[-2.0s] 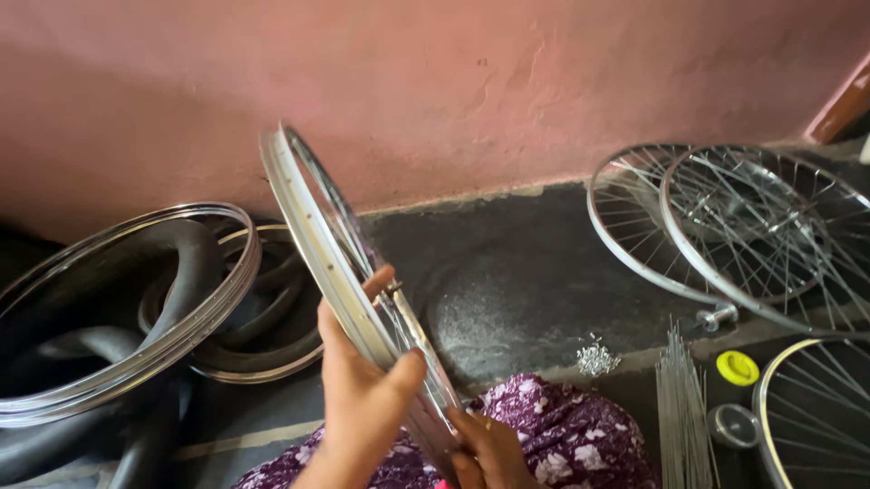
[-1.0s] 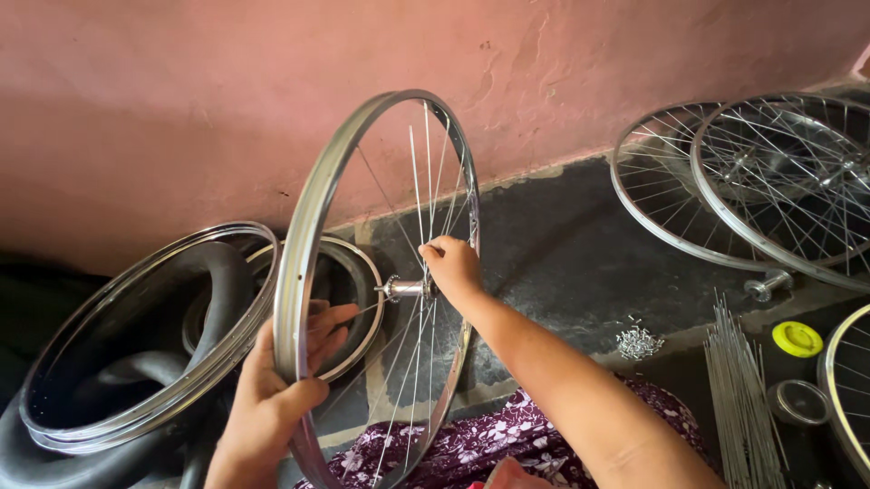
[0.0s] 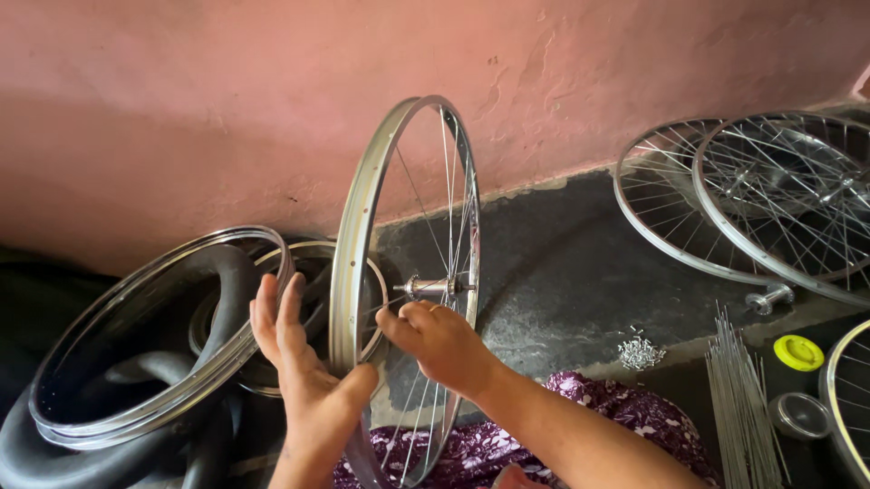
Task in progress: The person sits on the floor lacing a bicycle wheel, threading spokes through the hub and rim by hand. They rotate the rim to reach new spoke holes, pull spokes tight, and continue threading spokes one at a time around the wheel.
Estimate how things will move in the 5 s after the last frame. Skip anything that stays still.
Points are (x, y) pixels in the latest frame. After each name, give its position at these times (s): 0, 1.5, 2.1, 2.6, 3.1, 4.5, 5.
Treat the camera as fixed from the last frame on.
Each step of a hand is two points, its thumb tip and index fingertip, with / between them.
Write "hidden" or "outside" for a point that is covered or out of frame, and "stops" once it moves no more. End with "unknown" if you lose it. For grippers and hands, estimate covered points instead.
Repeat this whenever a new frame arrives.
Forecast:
partly laced silver bicycle wheel: (411, 288) (424, 289) (359, 293) (327, 309) (348, 301) (467, 276) (463, 279)
left hand: (360, 368)/(300, 283) (380, 409)/(386, 364) (265, 384)/(283, 355) (201, 412)/(226, 375) (226, 406)/(262, 367) (518, 340)/(530, 336) (506, 331)/(509, 347)
right hand: (414, 334)/(383, 314) (438, 340)/(429, 328) (618, 347)/(620, 341) (620, 346)/(624, 346) (613, 334)/(613, 335) (532, 457)/(534, 454) (526, 460)/(528, 457)

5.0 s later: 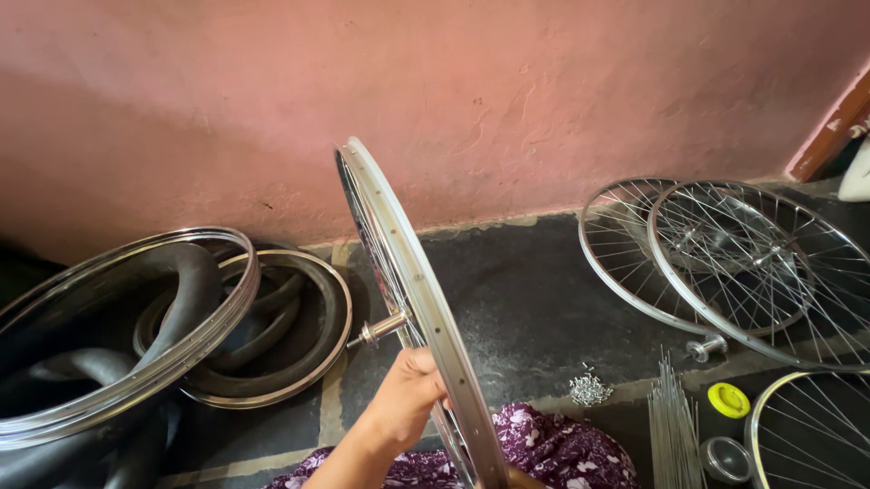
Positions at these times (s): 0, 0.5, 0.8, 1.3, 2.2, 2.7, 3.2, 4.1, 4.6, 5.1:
left hand: (456, 375)/(458, 392) (466, 395)/(466, 399) (469, 379)/(472, 387) (466, 360)/(471, 365) (467, 353)/(475, 349) (457, 342)/(471, 344) (449, 351)/(463, 345) (461, 344)/(484, 337) (452, 358)/(472, 343) (454, 359)/(471, 341)
right hand: outside outside outside (531, 383)/(525, 366) (470, 352)/(475, 337) (463, 354)/(467, 334) (475, 369)/(464, 345) (492, 372)/(478, 344) (484, 381)/(465, 350) (488, 379)/(469, 349)

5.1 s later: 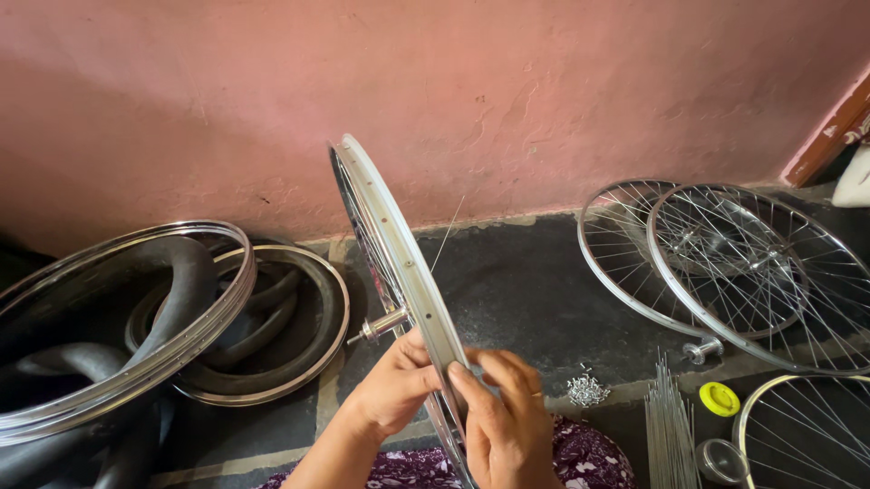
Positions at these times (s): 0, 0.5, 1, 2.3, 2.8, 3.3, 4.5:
left hand: (440, 370)/(458, 351) (442, 359)/(452, 351) (433, 365)/(442, 360) (447, 365)/(452, 360) (445, 359)/(453, 340) (449, 354)/(459, 340) (445, 352)/(458, 351)
right hand: (475, 392)/(455, 361) (471, 387)/(459, 356) (471, 403)/(454, 375) (486, 410)/(463, 371) (485, 399)/(463, 359) (486, 394)/(466, 353) (477, 393)/(467, 353)

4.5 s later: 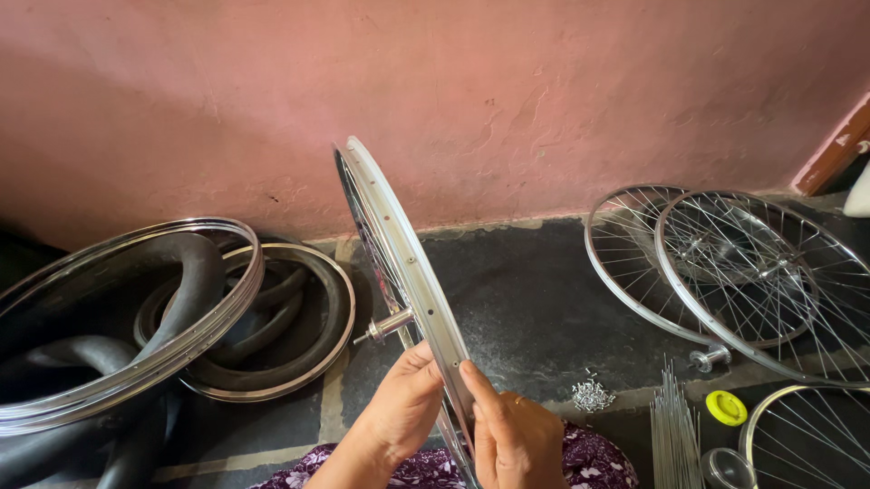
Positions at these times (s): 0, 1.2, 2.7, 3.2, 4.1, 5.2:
left hand: (448, 359)/(461, 358) (454, 357)/(467, 355) (458, 369)/(463, 359) (453, 356)/(477, 337) (458, 381)/(466, 376) (453, 381)/(464, 370)
right hand: (479, 401)/(470, 360) (485, 401)/(485, 355) (481, 381)/(470, 352) (481, 389)/(470, 359) (490, 409)/(476, 383) (485, 395)/(466, 357)

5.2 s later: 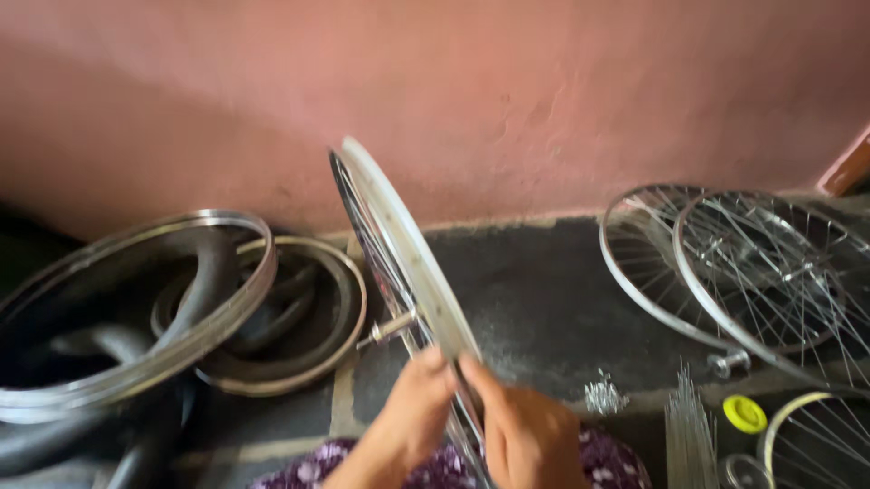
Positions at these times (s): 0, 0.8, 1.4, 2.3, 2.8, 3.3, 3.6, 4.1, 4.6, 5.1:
partly laced silver bicycle wheel: (419, 312) (428, 304) (428, 301) (406, 295) (352, 295) (336, 305) (335, 315) (345, 325) (349, 327) (353, 328)
left hand: (464, 377)/(474, 366) (476, 340)/(483, 335) (426, 311)/(440, 304) (350, 333)/(367, 334) outside/(477, 466) outside outside outside stops
right hand: (495, 392)/(478, 354) (494, 341)/(490, 321) (467, 317)/(465, 303) (470, 424)/(471, 393) (487, 389)/(496, 367) (480, 361)/(478, 346) (477, 360)/(477, 353) (481, 365)/(481, 356) (481, 364)/(486, 357) (487, 365)/(492, 358)

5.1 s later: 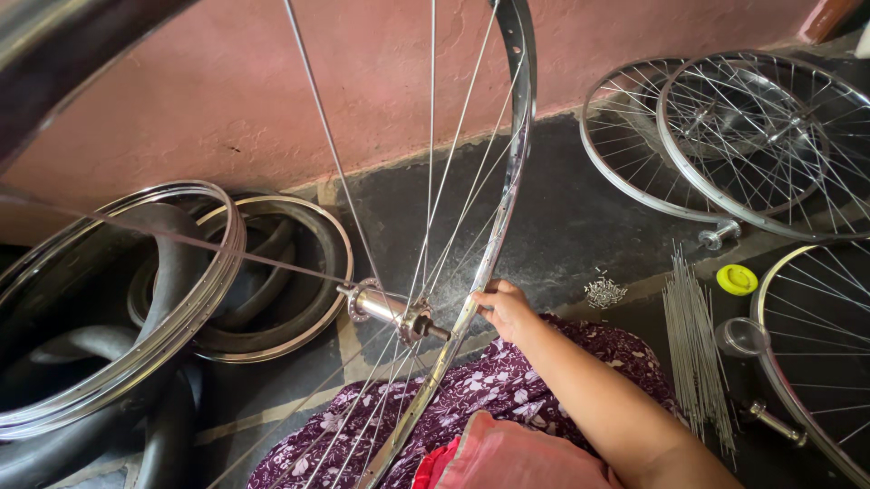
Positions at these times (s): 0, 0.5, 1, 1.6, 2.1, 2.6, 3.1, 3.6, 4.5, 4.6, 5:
partly laced silver bicycle wheel: (333, 288) (328, 291) (328, 287) (325, 281) (326, 278) (327, 286) (323, 281) (336, 271) (330, 255) (329, 256) (367, 237)
left hand: (609, 449)/(619, 426) (613, 447)/(623, 424) (610, 446)/(622, 422) (601, 436)/(617, 413) (592, 426)/(607, 402) (590, 425)/(608, 401) (552, 421)/(573, 397) (338, 408)/(364, 380) (289, 320)/(309, 311) (292, 319)/(312, 312) (368, 233)/(384, 233)
right hand: (475, 295)/(479, 287) (497, 245)/(501, 234) (497, 241)/(501, 231) (516, 194)/(518, 178) (519, 186)/(522, 173) (513, 194)/(518, 179) (526, 135)/(528, 120) (497, 274)/(496, 256) (464, 338)/(458, 328) (468, 339)/(461, 330) (481, 319)/(475, 302)

